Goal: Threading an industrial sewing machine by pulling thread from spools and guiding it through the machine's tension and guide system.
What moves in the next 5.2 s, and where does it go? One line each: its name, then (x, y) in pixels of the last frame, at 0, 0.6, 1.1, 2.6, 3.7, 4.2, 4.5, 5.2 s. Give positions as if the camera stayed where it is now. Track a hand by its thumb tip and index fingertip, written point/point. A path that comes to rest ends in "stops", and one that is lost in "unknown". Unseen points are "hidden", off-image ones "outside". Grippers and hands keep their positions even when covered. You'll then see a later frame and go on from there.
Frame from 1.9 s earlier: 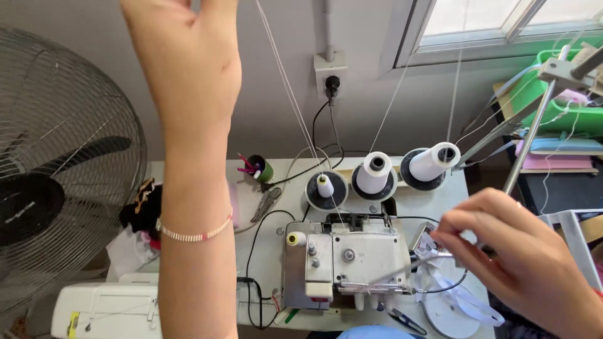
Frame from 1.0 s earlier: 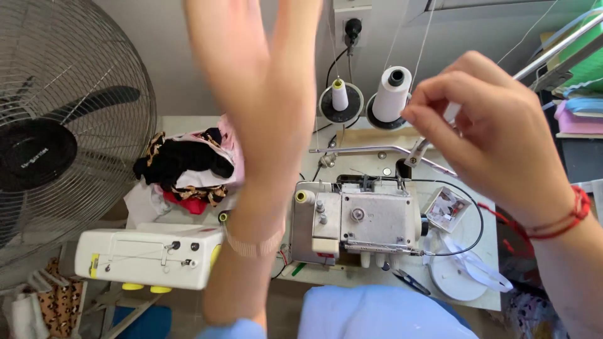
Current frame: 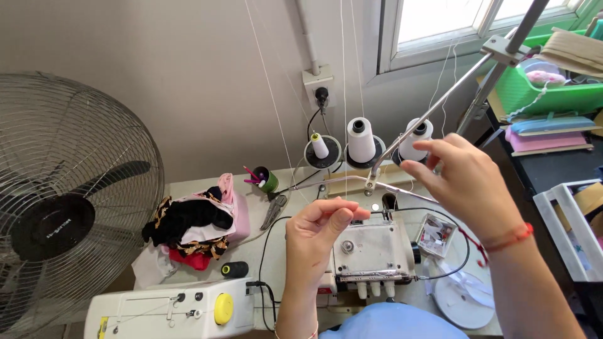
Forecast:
white sewing thread: (345, 132) (337, 144) (332, 155) (338, 162) (367, 174) (368, 166) (368, 167) (368, 171)
left hand: (348, 211)/(355, 208) (332, 210)/(342, 205) (319, 209)/(336, 209) (340, 219)/(359, 221) (371, 236)/(391, 237) (374, 228)/(393, 225) (372, 230)/(392, 229) (368, 229)/(391, 222)
right hand: (406, 168)/(412, 154) (389, 130)/(395, 132) (357, 294)/(356, 293) (403, 262)/(385, 265) (399, 258)/(401, 258) (387, 254)/(391, 234) (396, 248)/(397, 240) (391, 240)/(397, 230)

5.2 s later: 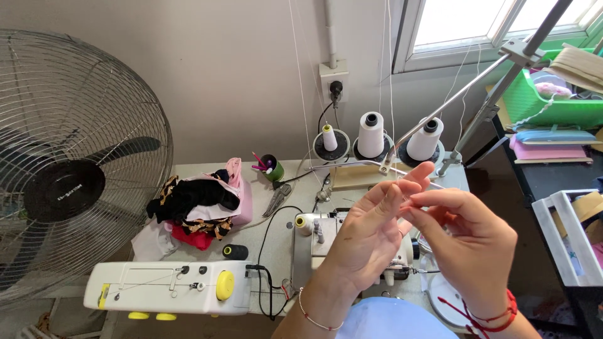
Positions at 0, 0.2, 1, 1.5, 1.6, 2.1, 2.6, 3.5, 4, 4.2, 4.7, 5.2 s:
white sewing thread: (394, 141) (398, 126) (402, 35) (391, 53) (390, 52) (406, 61) (405, 69) (402, 85) (404, 89) (404, 88) (410, 132) (407, 131)
left hand: (393, 191)/(414, 187) (370, 188)/(363, 157) (453, 138)/(410, 60) (403, 106)/(407, 114) (402, 105)/(402, 110) (428, 121)/(424, 126) (414, 125)/(409, 137) (425, 135)/(420, 139) (433, 136)/(427, 133) (436, 132)/(431, 136) (403, 126)/(414, 136) (400, 123)/(411, 132)
right hand: (408, 210)/(416, 200) (438, 186)/(433, 184) (490, 67)/(471, 87) (480, 60)/(467, 73) (460, 82)/(451, 90) (446, 64)/(451, 66) (516, 27)/(542, 19) (424, 146)/(431, 125) (455, 121)/(443, 117) (452, 137)/(452, 134) (503, 125)/(494, 126) (527, 139)/(519, 148)

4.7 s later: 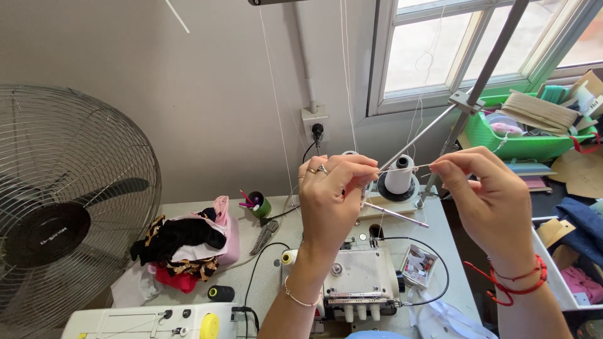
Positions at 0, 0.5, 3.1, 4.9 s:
white sewing thread: (377, 170) (375, 168) (345, 91) (345, 91)
thin white sewing thread: hidden hidden (277, 64) (260, 102)
left hand: (363, 168)/(371, 176) (361, 165)/(369, 173) (276, 65)/(274, 61) (257, 59)/(258, 42)
right hand: (442, 166)/(437, 167) (463, 177)/(458, 184) unknown

